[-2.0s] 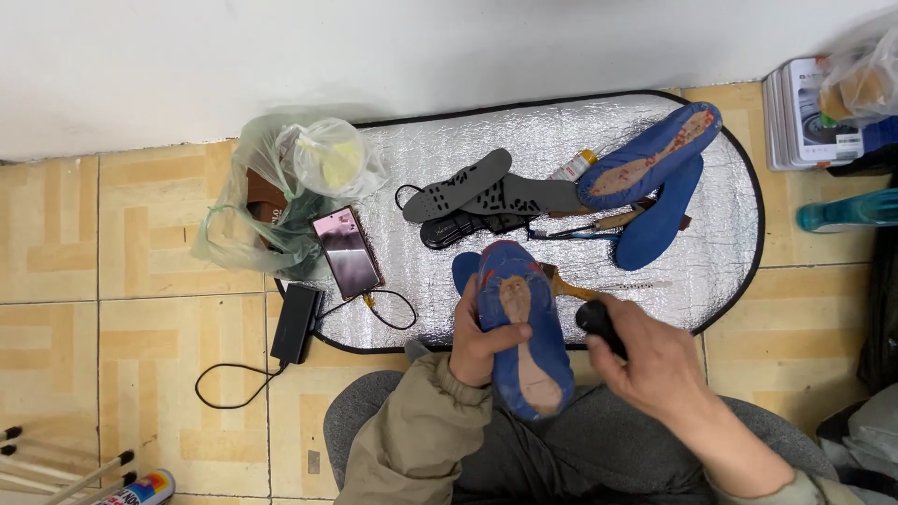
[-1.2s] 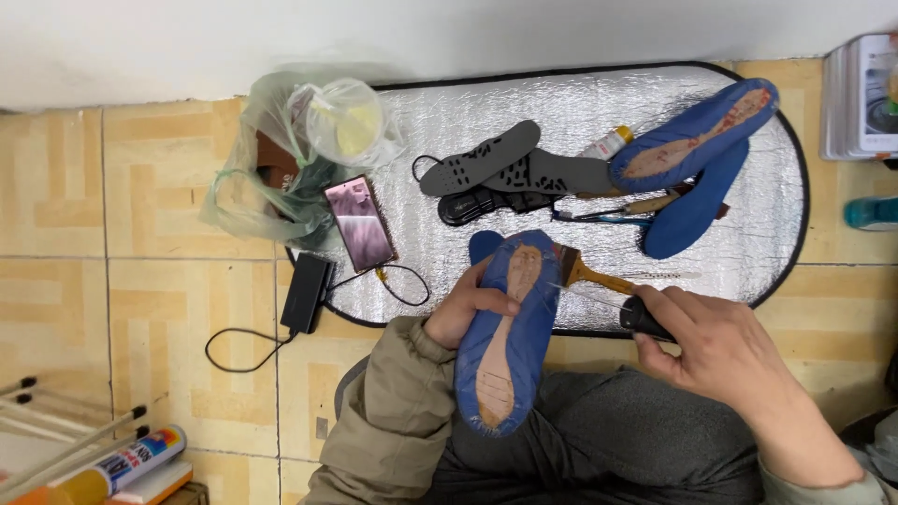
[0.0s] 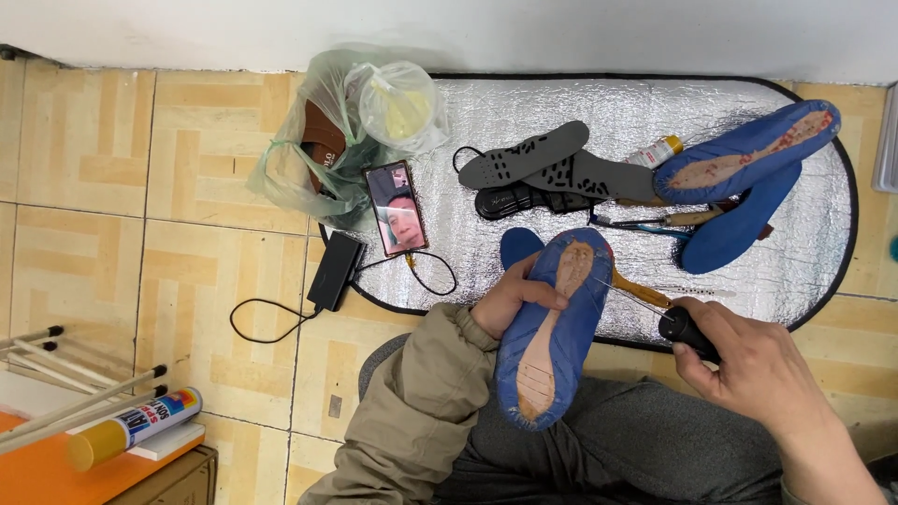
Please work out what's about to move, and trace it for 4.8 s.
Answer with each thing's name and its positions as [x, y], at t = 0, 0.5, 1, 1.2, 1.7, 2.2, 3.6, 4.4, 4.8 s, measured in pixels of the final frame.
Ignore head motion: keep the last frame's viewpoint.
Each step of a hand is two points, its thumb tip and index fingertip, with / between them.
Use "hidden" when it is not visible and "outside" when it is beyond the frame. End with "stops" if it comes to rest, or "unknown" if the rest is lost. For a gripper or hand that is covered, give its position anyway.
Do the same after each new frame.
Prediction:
blue shoe with exposed tan underside: [554, 328] [553, 327] [554, 329] [554, 328] [549, 326] [556, 329] [562, 305] stops
black handheld tool with thin metal needle: [688, 332] [688, 331] [688, 337] [686, 341] [693, 334] [703, 332] [640, 358] [591, 376] [589, 375]
left hand: [559, 302]/[574, 273] [557, 302]/[573, 268] [557, 308]/[577, 273] [556, 307]/[578, 270] [556, 308]/[575, 264] [563, 314]/[585, 268] [556, 324]/[536, 264] [550, 326]/[534, 273] [549, 324]/[531, 268]
right hand: [685, 344]/[686, 299] [687, 341]/[692, 297] [686, 347]/[688, 304] [687, 354]/[685, 312] [691, 347]/[693, 302] [700, 343]/[705, 301] [635, 368]/[644, 331] [589, 388]/[591, 350] [584, 385]/[588, 350]

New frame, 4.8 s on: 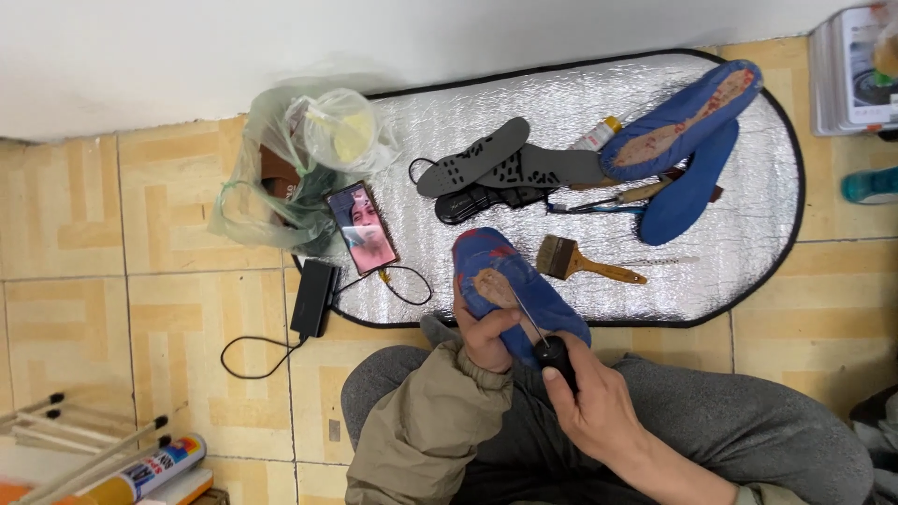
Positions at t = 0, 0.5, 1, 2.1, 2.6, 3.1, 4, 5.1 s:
blue shoe with exposed tan underside: [518, 300] [531, 294] [511, 281] [516, 295] [525, 291] [523, 290] [518, 289] [519, 270]
black handheld tool with thin metal needle: [556, 361] [604, 329] [625, 283] [623, 292] [641, 277] [634, 285] [625, 290] [637, 310]
left hand: [511, 317]/[486, 265] [521, 292]/[516, 232] [498, 271]/[523, 211] [507, 277]/[517, 236] [517, 278]/[521, 233] [515, 274]/[517, 234] [507, 274]/[512, 234] [507, 237]/[511, 215]
right hand: [552, 371]/[553, 337] [603, 342]/[595, 303] [626, 293]/[625, 249] [625, 299]/[626, 258] [641, 282]/[643, 244] [633, 290]/[633, 252] [625, 296]/[627, 255] [638, 309]/[619, 272]

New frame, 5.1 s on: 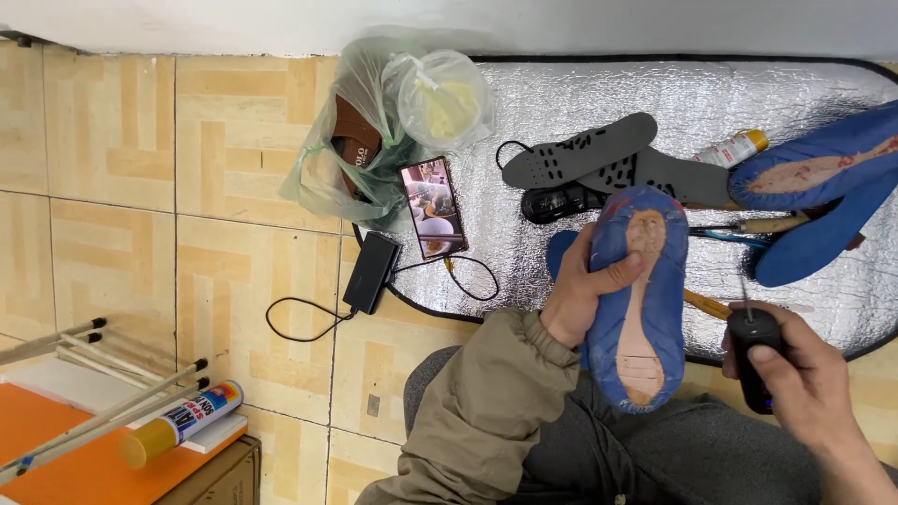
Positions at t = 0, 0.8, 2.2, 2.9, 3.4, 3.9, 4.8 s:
blue shoe with exposed tan underside: [637, 299] [642, 304] [730, 283] [730, 328] [709, 238] [699, 235] [697, 237]
black handheld tool with thin metal needle: [756, 356] [707, 366] hidden [880, 331] [852, 322] [812, 331] [732, 332]
left hand: [637, 264]/[629, 229] [647, 267]/[628, 249] [531, 240]/[625, 258] [653, 378]/[654, 286] [664, 309]/[635, 235] stops
right hand: [758, 356]/[739, 308] [715, 347]/[692, 322] unknown

